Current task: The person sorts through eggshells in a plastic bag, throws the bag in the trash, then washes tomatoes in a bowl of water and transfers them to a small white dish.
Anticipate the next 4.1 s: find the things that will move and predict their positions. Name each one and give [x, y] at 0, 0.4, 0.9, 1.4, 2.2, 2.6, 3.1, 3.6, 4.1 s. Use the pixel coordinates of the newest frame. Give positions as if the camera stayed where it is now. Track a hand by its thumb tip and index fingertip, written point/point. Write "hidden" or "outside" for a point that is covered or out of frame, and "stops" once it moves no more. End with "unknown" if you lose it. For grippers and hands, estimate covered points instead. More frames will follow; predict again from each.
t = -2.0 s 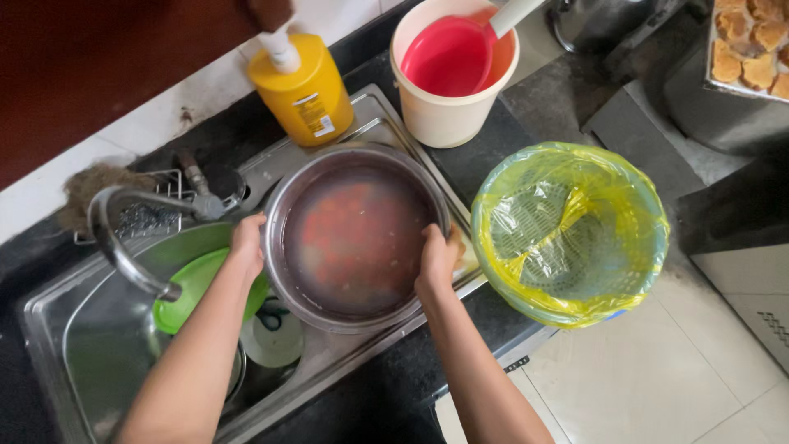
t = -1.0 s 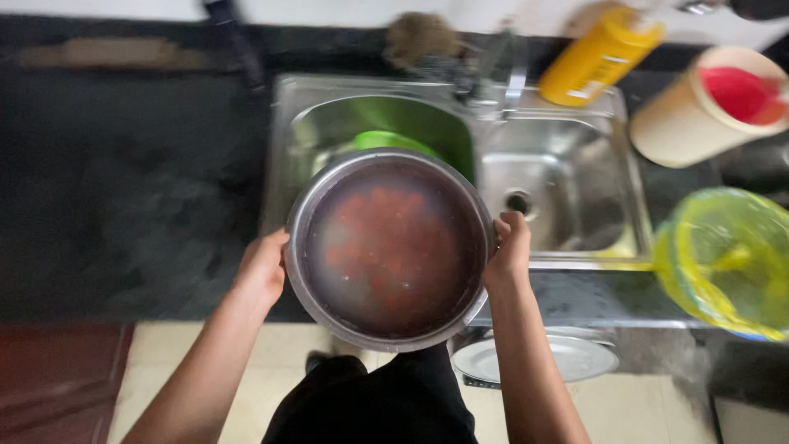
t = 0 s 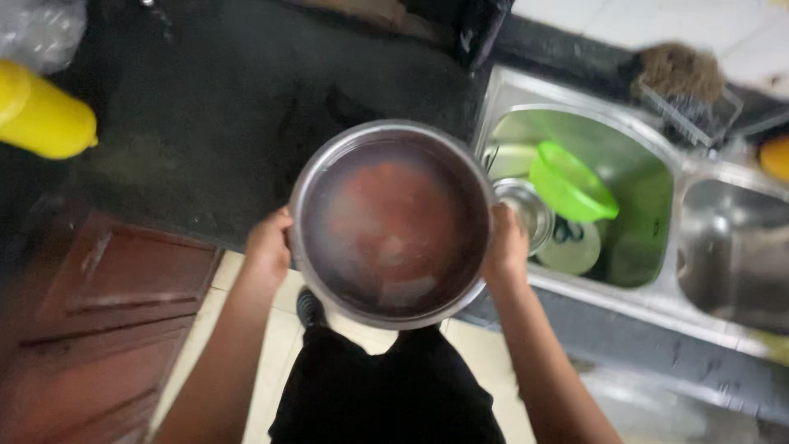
large metal basin: [393, 224] [361, 219] stops
handful of cherry tomatoes: hidden hidden hidden [379, 205] [369, 207] [351, 205] [360, 216] [368, 235] [380, 231]
left hand: [289, 213]/[299, 202] [324, 209]/[325, 180] [349, 179]/[346, 173] [368, 174]/[378, 179] [354, 179]/[365, 174] [350, 181]/[371, 180] [365, 193]/[385, 199] [370, 207]/[386, 219] [375, 206]/[390, 212]
right hand: [502, 209]/[493, 208] [434, 226]/[449, 208] [436, 207]/[439, 203] [407, 190]/[396, 196] [407, 194]/[395, 190] [409, 210]/[399, 204] [374, 224]/[386, 192] [382, 224]/[390, 206] [382, 223]/[396, 212]

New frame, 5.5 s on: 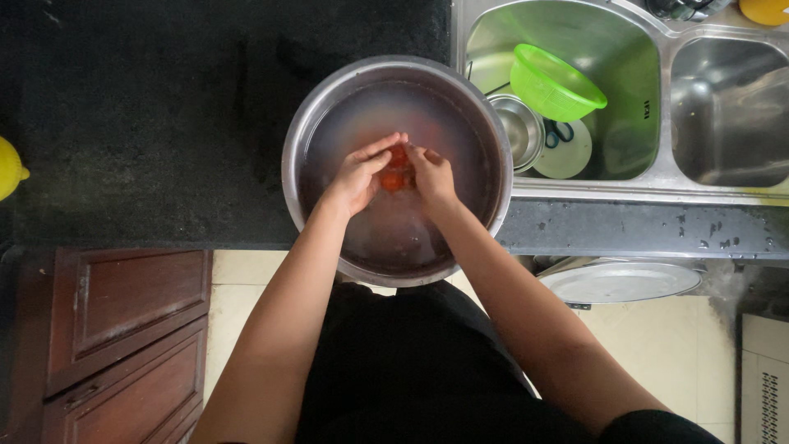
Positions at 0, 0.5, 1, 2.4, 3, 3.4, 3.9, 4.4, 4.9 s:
left hand: [386, 153]/[399, 137] [373, 137]/[393, 133] [387, 146]/[387, 143] [392, 167]/[396, 163] [369, 135]/[372, 120] [373, 148]/[363, 128] [358, 152]/[363, 134] [361, 143]/[365, 132] [365, 133]/[364, 151]
right hand: [413, 149]/[405, 156] [407, 156]/[402, 162] [409, 163]/[406, 165] [426, 145]/[416, 140] [435, 145]/[420, 155] [432, 143]/[420, 149] [423, 138]/[412, 150] [414, 146]/[409, 146] [421, 137]/[404, 142]

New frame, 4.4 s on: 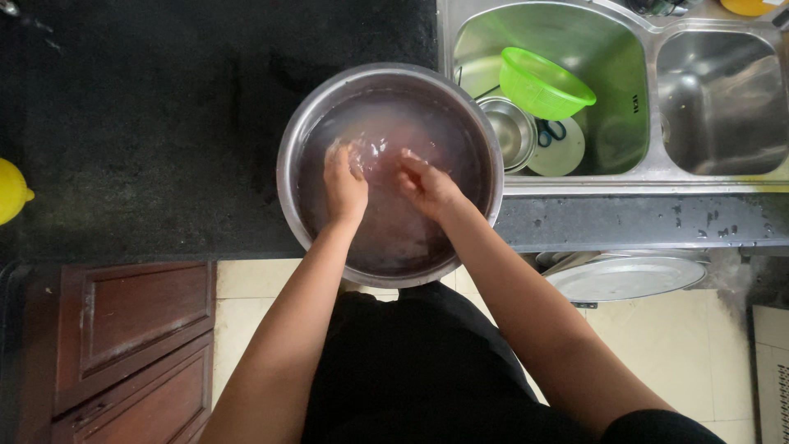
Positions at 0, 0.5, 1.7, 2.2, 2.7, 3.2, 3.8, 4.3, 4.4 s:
single cherry tomato: [413, 179] [410, 169] hidden hidden hidden [439, 103] [451, 139] [418, 147] [416, 152]
left hand: [354, 155]/[357, 144] [358, 145]/[359, 162] [393, 178]/[387, 172] [407, 176]/[405, 169] [399, 181]/[390, 173] [406, 177]/[396, 170] [398, 151]/[393, 146] [407, 131]/[419, 130] [406, 135]/[422, 132]
right hand: [407, 155]/[403, 156] [413, 146]/[397, 152] [401, 119]/[391, 114] [439, 125]/[428, 117] [424, 102]/[416, 95] [425, 97]/[416, 92] [442, 103]/[432, 114] [481, 122]/[449, 121] [571, 113]/[529, 120]

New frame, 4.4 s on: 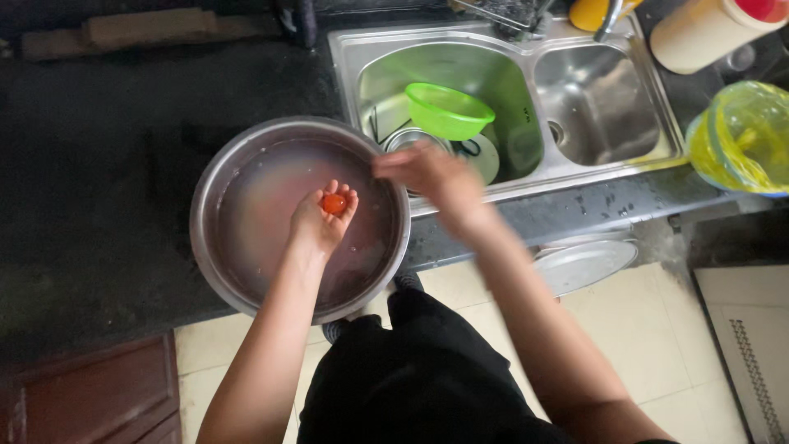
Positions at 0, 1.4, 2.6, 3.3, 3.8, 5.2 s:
single cherry tomato: [333, 203] [445, 150] [471, 142] [440, 152] [434, 133] [482, 120]
left hand: [321, 190]/[333, 185] [438, 134]/[451, 131] [470, 128]/[478, 126] [439, 141]/[447, 135] [432, 122]/[440, 117] [481, 109]/[490, 104]
right hand: [423, 148]/[395, 160] [552, 140]/[542, 138] outside outside [620, 15]/outside outside

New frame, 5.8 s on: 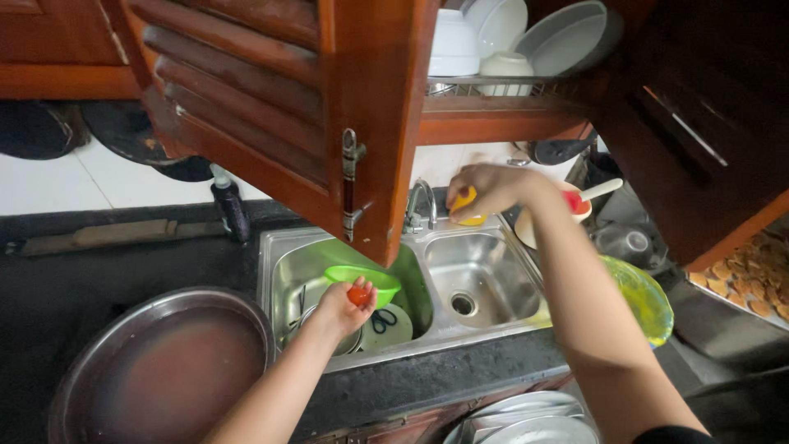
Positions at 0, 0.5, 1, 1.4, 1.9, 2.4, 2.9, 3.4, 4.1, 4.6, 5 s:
single cherry tomato: [357, 295] [358, 293] [353, 299] [351, 302] [370, 297] [362, 310] [365, 322] [361, 345] [374, 338] stops
small white oval dish: [562, 39] [562, 39] [562, 39] [562, 39] [559, 25] [576, 36] [447, 289] [403, 349] [391, 366] stops
louvered wooden cabinet door: [284, 105] [284, 105] [284, 105] [284, 105] [284, 105] [284, 105] [284, 105] [284, 105] [284, 105] [296, 159] hidden
louvered wooden cabinet door: [703, 123] [703, 123] [703, 123] [703, 123] [703, 123] [703, 123] [703, 123] [605, 167] [515, 208] [489, 178] hidden
left hand: [351, 286]/[361, 281] [351, 286]/[361, 280] [347, 290]/[355, 284] [349, 288]/[355, 284] [367, 286]/[374, 282] [356, 299]/[363, 295] [362, 309]/[369, 306] [360, 335]/[369, 331] [372, 326]/[380, 324] stops
right hand: [457, 222]/[467, 210] [552, 171]/[535, 153] [545, 58]/[552, 71] [502, 93]/[512, 98] [590, 20]/[626, 10] [630, 7]/[644, 7] [499, 304]/[505, 306] [440, 349]/[451, 354] [481, 240]/[625, 241] [444, 190]/[529, 174] [444, 221]/[468, 206]

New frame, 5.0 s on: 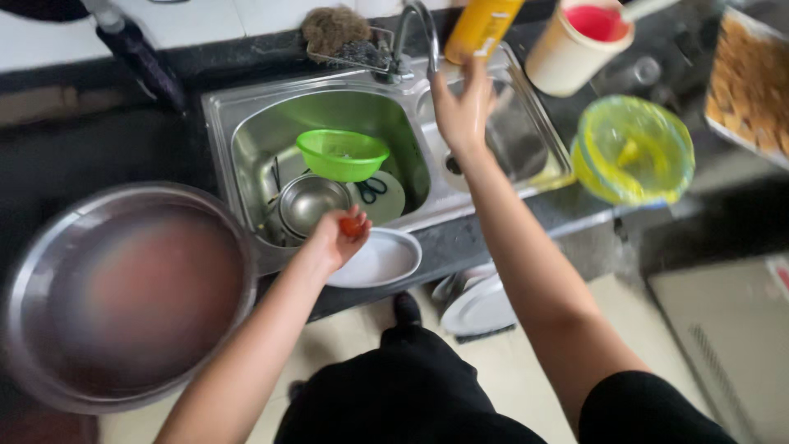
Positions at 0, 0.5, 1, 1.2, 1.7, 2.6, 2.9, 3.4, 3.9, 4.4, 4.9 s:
single cherry tomato: [351, 226] [361, 228] [416, 176] [420, 173] [418, 177] [417, 171] [416, 168] [436, 168] [458, 169] stops
small white oval dish: [375, 258] [377, 233] [437, 155] [449, 158] [449, 158] [436, 156] [425, 153] stops
chrome faucet handle: [387, 64] [387, 64] [387, 64] [387, 64] [433, 29] [417, 52] stops
left hand: [347, 216]/[354, 211] [356, 219]/[360, 214] [412, 167]/[419, 165] [414, 162]/[422, 161] [411, 165]/[416, 167] [413, 163]/[417, 160] [411, 160]/[416, 157] [437, 155]/[439, 162] [434, 158]/[435, 164] [380, 152]/[372, 156] [395, 159]/[388, 161]
right hand: [433, 77]/[466, 53] [412, 217]/[400, 206] [467, 129]/[457, 128] [457, 125]/[453, 113] [402, 57]/[397, 59] [474, 144]/[465, 144] [468, 156]/[460, 149] [465, 160]/[458, 154] [466, 157]/[462, 156] [468, 159]/[461, 152] [471, 139]/[469, 127]

